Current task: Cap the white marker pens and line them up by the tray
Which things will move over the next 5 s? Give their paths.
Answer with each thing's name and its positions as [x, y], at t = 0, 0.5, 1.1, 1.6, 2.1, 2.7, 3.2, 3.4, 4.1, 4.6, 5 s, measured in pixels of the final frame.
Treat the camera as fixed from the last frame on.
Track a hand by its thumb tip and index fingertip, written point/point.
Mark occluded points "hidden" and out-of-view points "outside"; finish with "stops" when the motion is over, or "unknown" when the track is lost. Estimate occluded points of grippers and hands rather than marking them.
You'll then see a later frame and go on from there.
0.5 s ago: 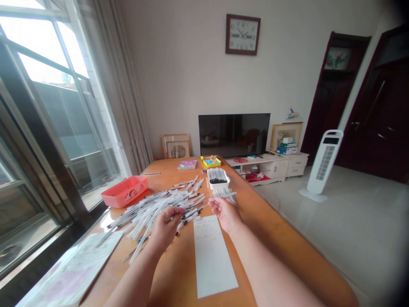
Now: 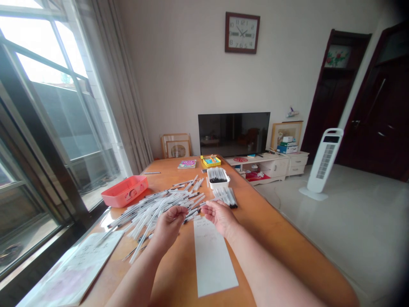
translucent white pen barrel: [213, 201] [208, 205] [202, 209] [188, 213] [194, 207] [194, 207] [194, 207] [194, 206] [188, 213] stops
left hand: [187, 213]/[188, 212] [194, 212]/[194, 210] [182, 209]/[181, 212] [177, 207]/[176, 200] [168, 222]/[173, 221] [171, 224]/[175, 225] unknown

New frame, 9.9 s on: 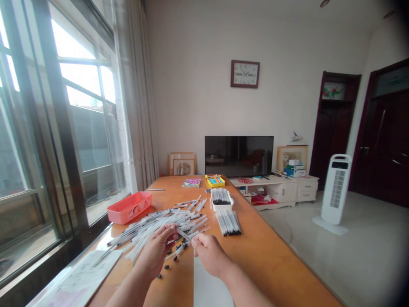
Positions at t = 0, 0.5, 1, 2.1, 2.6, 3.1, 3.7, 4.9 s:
translucent white pen barrel: [186, 236] [185, 238] [186, 239] [187, 236] [188, 238] [191, 244] [192, 250] [210, 227]
right hand: [193, 240]/[195, 253] [191, 241]/[190, 248] [190, 240]/[192, 249] [192, 237]/[194, 249] [190, 241]/[193, 246] [192, 242]/[191, 257] [190, 246]/[188, 254] [208, 224]/[210, 231]

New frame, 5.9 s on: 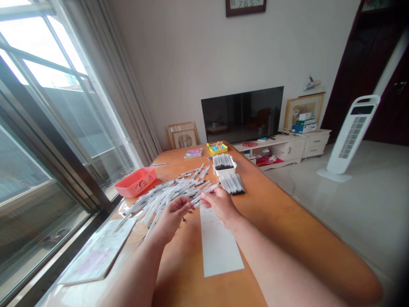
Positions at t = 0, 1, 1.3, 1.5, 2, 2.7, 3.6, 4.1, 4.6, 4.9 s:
translucent white pen barrel: [205, 193] [205, 194] [204, 194] [203, 193] [221, 182] [243, 181] hidden hidden hidden hidden
left hand: [193, 203]/[193, 204] [186, 198]/[188, 199] [186, 198]/[188, 199] [184, 197]/[186, 200] [180, 196]/[182, 192] [179, 195]/[180, 196] [163, 198]/[164, 197] [171, 208]/[175, 203] [171, 209]/[173, 209] [170, 209]/[171, 210]
right hand: [202, 193]/[205, 195] [199, 193]/[200, 196] [197, 194]/[199, 196] [199, 191]/[200, 193] [219, 182]/[220, 185] [247, 185]/[246, 184] [246, 183]/[247, 179] [229, 185]/[228, 182] [228, 185]/[226, 183] [226, 185]/[225, 184]

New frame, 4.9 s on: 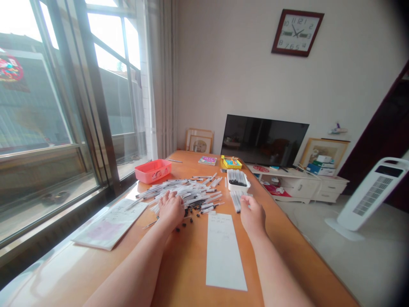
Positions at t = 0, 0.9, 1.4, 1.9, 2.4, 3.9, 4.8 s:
translucent white pen barrel: hidden [225, 203] [227, 202] [229, 201] [230, 201] [230, 200] [218, 211]
left hand: [182, 205]/[182, 206] [207, 217]/[211, 214] [195, 208]/[197, 206] [189, 210]/[194, 210] [190, 204]/[192, 208] unknown
right hand: [243, 200]/[241, 198] [236, 198]/[235, 203] [238, 197]/[237, 202] [240, 196]/[239, 202] [241, 195]/[240, 202] [240, 198]/[240, 200] [220, 209]/[224, 210]

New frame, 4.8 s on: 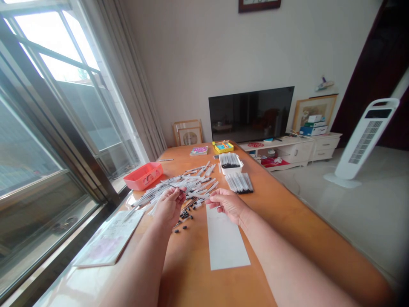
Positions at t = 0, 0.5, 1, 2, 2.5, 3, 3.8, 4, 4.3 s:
translucent white pen barrel: [208, 201] [205, 201] [205, 201] [211, 189] [216, 183] [217, 182] [207, 195] stops
left hand: [181, 189]/[179, 192] [181, 190]/[178, 191] [182, 190]/[180, 191] [197, 201]/[199, 200] [202, 206]/[203, 204] [201, 206]/[200, 206] [189, 190]/[187, 192] [186, 190]/[186, 184] [185, 190]/[185, 184]
right hand: [210, 199]/[215, 198] [205, 203]/[206, 201] [206, 201]/[206, 201] [212, 197]/[212, 197] [216, 191]/[217, 193] [217, 189]/[217, 192] [209, 200]/[209, 203] stops

